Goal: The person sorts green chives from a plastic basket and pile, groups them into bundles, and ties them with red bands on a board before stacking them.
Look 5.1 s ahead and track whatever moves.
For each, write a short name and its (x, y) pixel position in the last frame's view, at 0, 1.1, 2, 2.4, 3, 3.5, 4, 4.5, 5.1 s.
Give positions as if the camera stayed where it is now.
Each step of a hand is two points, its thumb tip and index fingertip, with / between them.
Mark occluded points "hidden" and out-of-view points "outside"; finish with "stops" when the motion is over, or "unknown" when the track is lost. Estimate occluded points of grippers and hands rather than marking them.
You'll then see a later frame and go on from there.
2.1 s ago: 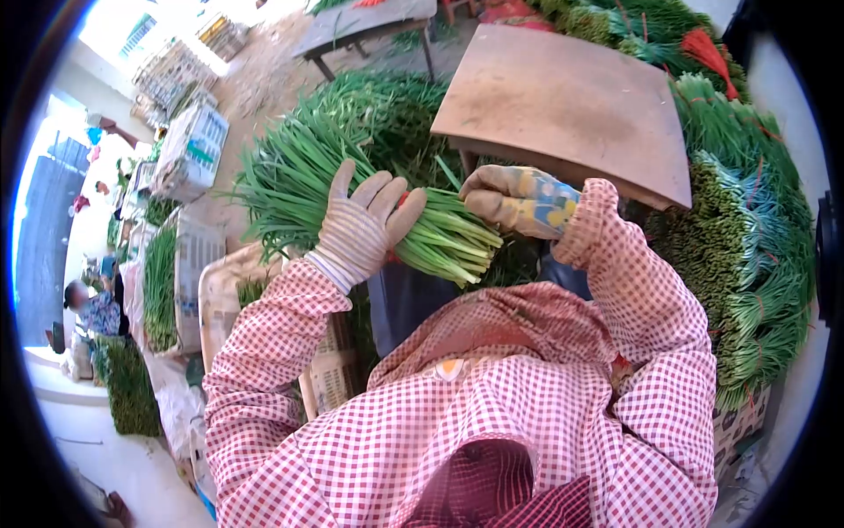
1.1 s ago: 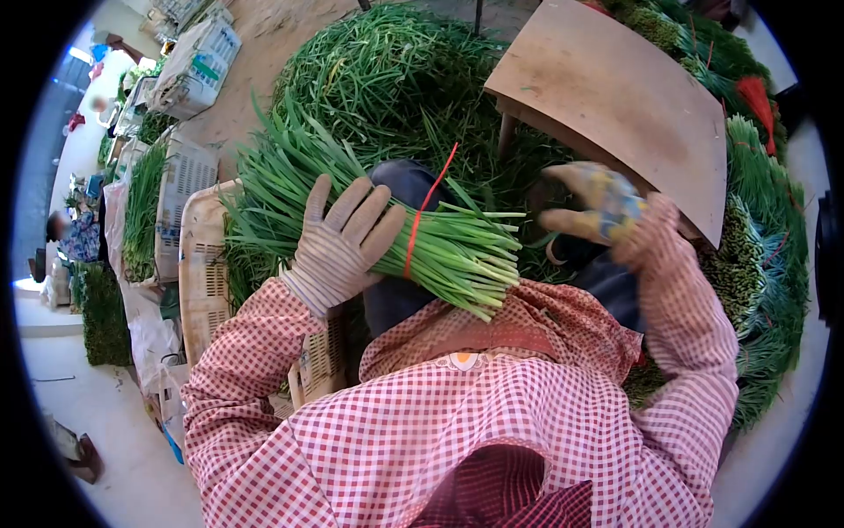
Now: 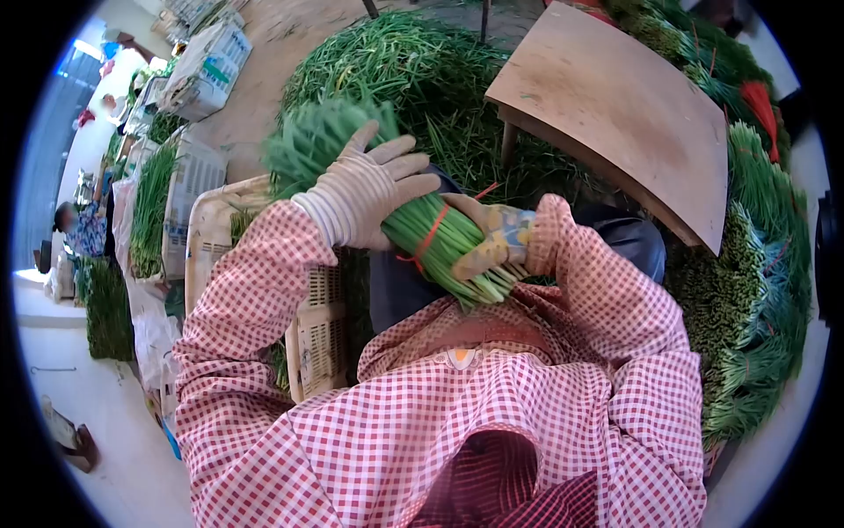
chive bundle tied with red band: (396, 205) (473, 120) (558, 154) (579, 166) (505, 127) (651, 72) (685, 188) (740, 236) (749, 235)
left hand: (385, 239)/(427, 183) (490, 158)/(507, 147) (561, 222)/(556, 173) (579, 240)/(572, 183) (507, 180)/(520, 161) (684, 134)/(678, 99) (693, 231)/(703, 227) (747, 338)/(745, 317) (772, 345)/(775, 290)
right hand: (459, 278)/(448, 207) (525, 260)/(539, 222) (711, 114)/(707, 93) (689, 38)/(679, 13) (695, 24)/(708, 7) (681, 247)/(706, 161) (705, 327)/(713, 258) (695, 404)/(744, 328) (713, 372)/(760, 315)

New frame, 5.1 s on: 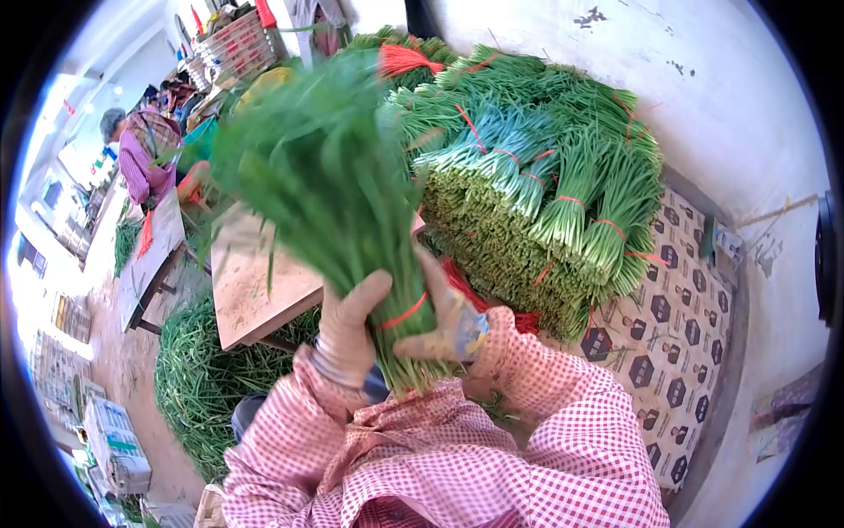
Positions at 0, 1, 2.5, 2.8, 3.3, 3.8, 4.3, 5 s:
chive bundle tied with red band: (353, 224) (457, 122) stops
cream plastic basket: (211, 508) (211, 508) (211, 508) (211, 508) (211, 508) (211, 508) (211, 508) outside
left hand: (381, 282)/(373, 231) (352, 267)/(343, 249) (379, 259)/(388, 222) (377, 254)/(389, 219) (378, 251)/(391, 219) (383, 258)/(389, 221) (332, 276)/(321, 248) outside
right hand: (402, 353)/(415, 242) (457, 224)/(458, 226) (407, 157)/(396, 140) (512, 334)/(516, 337) (505, 368)/(508, 369) (530, 398)/(536, 393) (405, 287)/(403, 285) (299, 280)/(287, 248)

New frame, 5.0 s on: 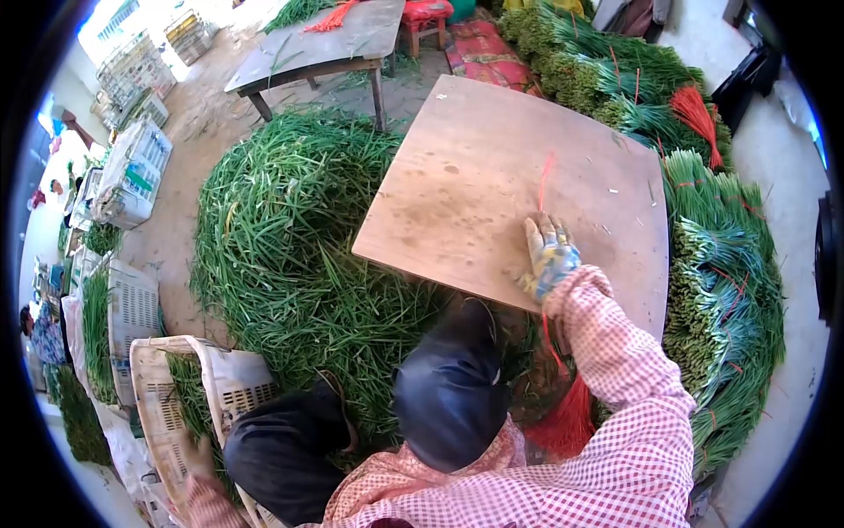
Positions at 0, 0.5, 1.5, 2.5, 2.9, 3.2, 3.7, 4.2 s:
cream plastic basket: (198, 416) (197, 459) (179, 458) (199, 470) (208, 462) stops
single red band: (543, 257) (520, 244) hidden hidden hidden hidden hidden hidden
handful of loose chives: hidden hidden (229, 427) (229, 427) (238, 437) (242, 433) (245, 440) (238, 438)
small sprig of chives: hidden hidden (223, 401) (215, 426) stops
left hand: (205, 436)/(188, 424) (265, 513)/(250, 504) (229, 436)/(219, 428) (231, 490)/(220, 481) (233, 492)/(213, 480) (235, 489)/(219, 481) (238, 489)/(225, 486) (227, 492)/(219, 485)
right hand: (519, 259)/(536, 211) (508, 193)/(492, 171) (207, 404)/(200, 396) (215, 425)/(209, 425) stops

